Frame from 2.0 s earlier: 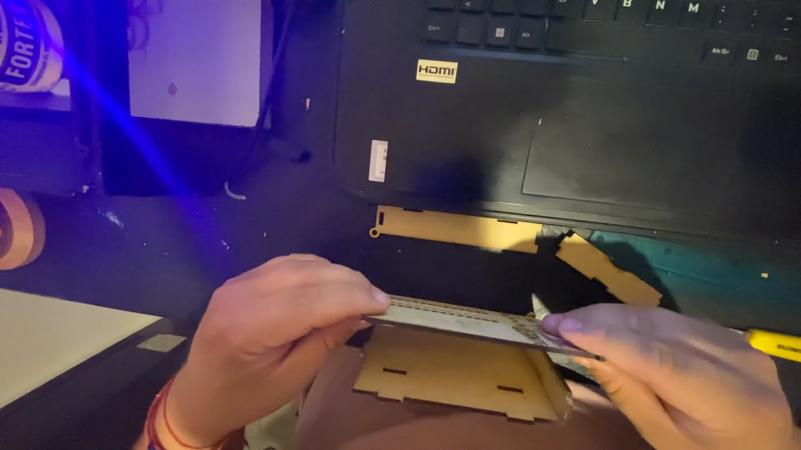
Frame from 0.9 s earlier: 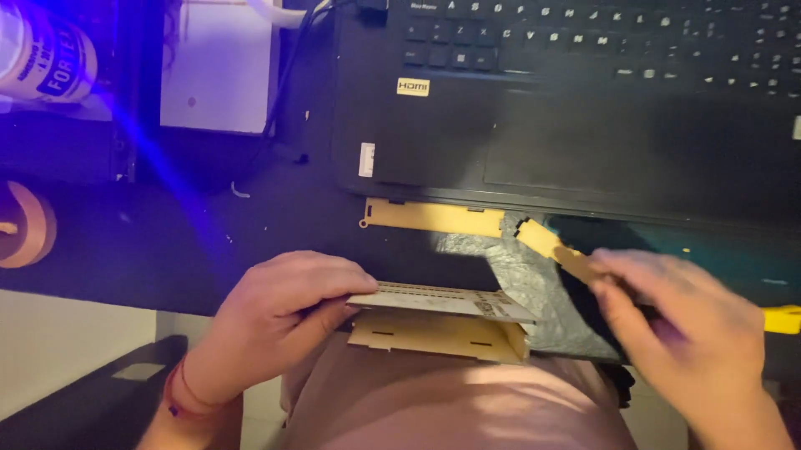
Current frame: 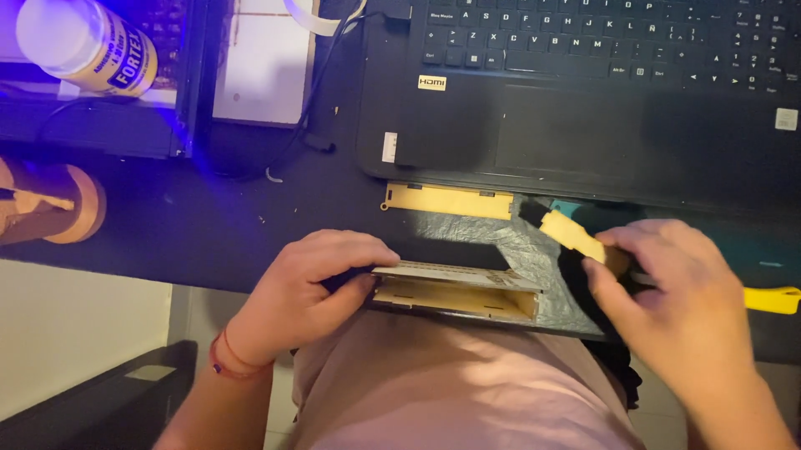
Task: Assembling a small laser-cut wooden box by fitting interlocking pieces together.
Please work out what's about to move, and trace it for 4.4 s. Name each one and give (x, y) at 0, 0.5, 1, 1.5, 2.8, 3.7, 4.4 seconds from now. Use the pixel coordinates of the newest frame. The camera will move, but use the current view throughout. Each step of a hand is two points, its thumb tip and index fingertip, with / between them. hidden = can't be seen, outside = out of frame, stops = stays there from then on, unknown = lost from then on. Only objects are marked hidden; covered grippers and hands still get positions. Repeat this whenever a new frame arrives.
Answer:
short notched wooden piece: (579, 241) (556, 306) (613, 283) (580, 283) outside (341, 357) (366, 387)
long wooden strip with ring tab: (448, 201) (448, 201) (448, 201) (449, 211) (337, 218) stops
left hand: (366, 275)/(394, 262) (336, 299)/(383, 257) (367, 221)/(371, 209) (409, 223)/(389, 216) outside/(396, 431) (315, 382)/(314, 375) (325, 435)/(322, 421)
right hand: (595, 267)/(604, 245) (593, 339)/(597, 283) (639, 314)/(657, 250) (595, 303)/(601, 267) outside/(477, 445) (391, 415)/(380, 366) (408, 406)/(398, 379)

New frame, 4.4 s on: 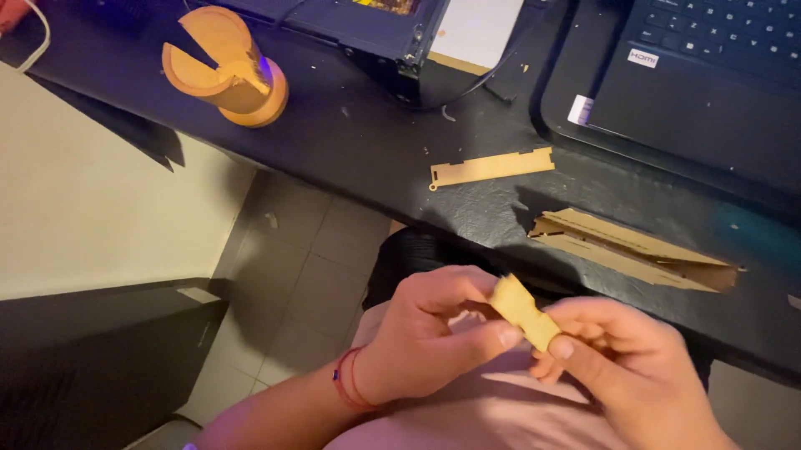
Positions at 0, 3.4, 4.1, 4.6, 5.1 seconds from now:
partly assembled wooden box with hinged lid: (633, 252) hidden (627, 234) (617, 227) (622, 227)
short notched wooden piece: (526, 314) (553, 218) stops
left hand: (518, 329)/(516, 316) (547, 218)/(554, 208) (524, 215)/(531, 225) (525, 230)/(536, 220) (530, 223)/(543, 217)

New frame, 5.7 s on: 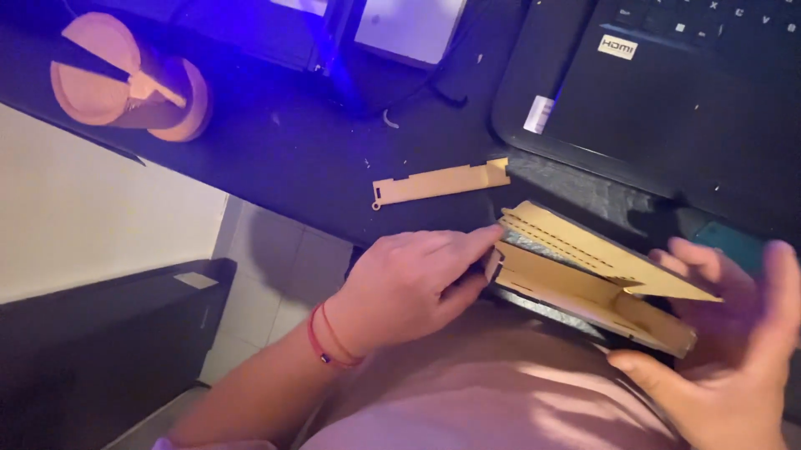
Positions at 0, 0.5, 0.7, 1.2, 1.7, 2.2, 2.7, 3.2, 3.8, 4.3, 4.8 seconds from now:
partly assembled wooden box with hinged lid: (595, 281) (591, 293) (596, 298) (604, 297) (595, 294) (600, 291) (595, 295) (595, 302) (609, 281) (611, 276) (605, 274)
short notched wooden piece: (493, 265) (497, 260) (501, 256) (513, 257) (497, 269) (508, 270) (512, 262) (504, 264) (526, 252) (528, 249) (515, 247)
left hand: (481, 266)/(499, 233) (484, 266)/(488, 267) (490, 267)/(491, 265) (505, 280)/(501, 282) (491, 278)/(481, 268) (515, 301)/(504, 246) (516, 314)/(507, 246) (446, 214)/(442, 151) (520, 215)/(529, 208) (523, 211)/(540, 206) (503, 201)/(526, 206)
right hand: (623, 368)/(772, 251) (628, 361)/(680, 250) (624, 344)/(667, 254) (638, 377)/(635, 291) (644, 335)/(636, 289) (639, 336)/(645, 276) (686, 365)/(653, 271) (644, 355)/(670, 265) (695, 300)/(678, 280) (692, 296)/(677, 278) (689, 310)/(670, 283)

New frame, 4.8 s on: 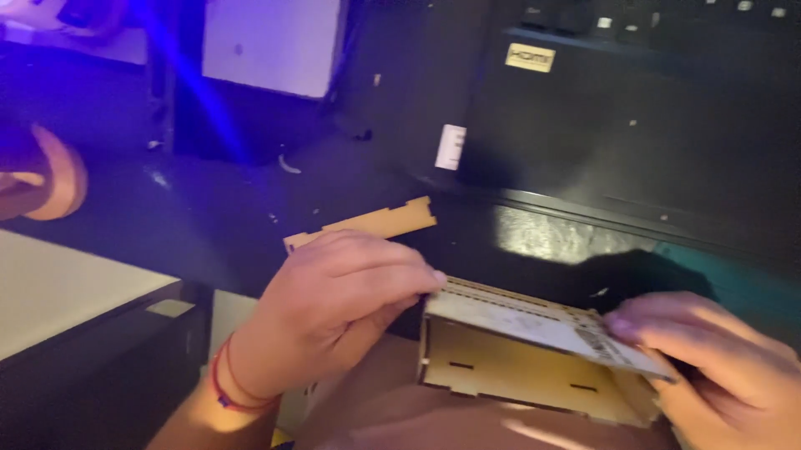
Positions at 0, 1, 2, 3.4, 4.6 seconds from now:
partly assembled wooden box with hinged lid: (538, 350) (533, 344) (533, 344) (535, 337) (529, 328)
short notched wooden piece: (424, 347) hidden (394, 386) (415, 344) hidden
long wooden strip with ring tab: (369, 224) (362, 358) (649, 357) (786, 334) outside
left hand: (406, 287)/(437, 283) (303, 376)/(316, 339) (388, 431)/(381, 361) (420, 366)/(408, 366) outside

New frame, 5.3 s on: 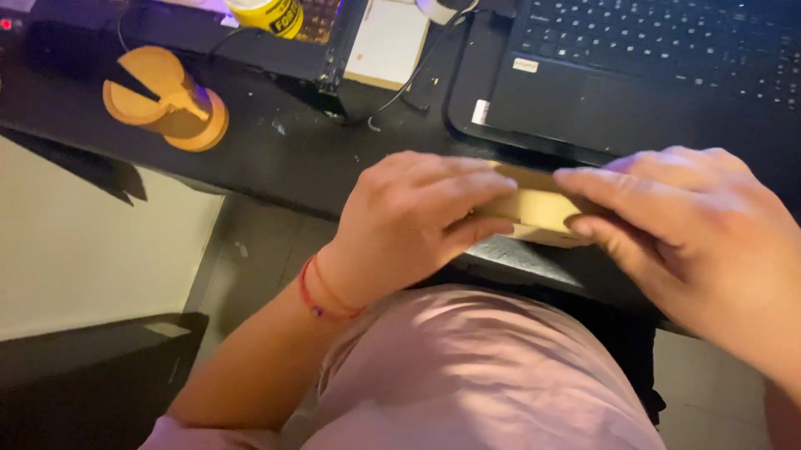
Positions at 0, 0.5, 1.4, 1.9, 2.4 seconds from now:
partly assembled wooden box with hinged lid: (544, 210) (544, 210) (521, 196) stops
long wooden strip with ring tab: (541, 206) (517, 206) stops
left hand: (516, 224)/(506, 191) (472, 235)/(459, 169) (477, 214)/(476, 204) (477, 210)/(473, 205) (471, 210)/(479, 207)
right hand: (578, 227)/(562, 180) (558, 225)/(539, 205) (556, 227)/(538, 206) (554, 223)/(538, 209) (543, 224)/(535, 205)

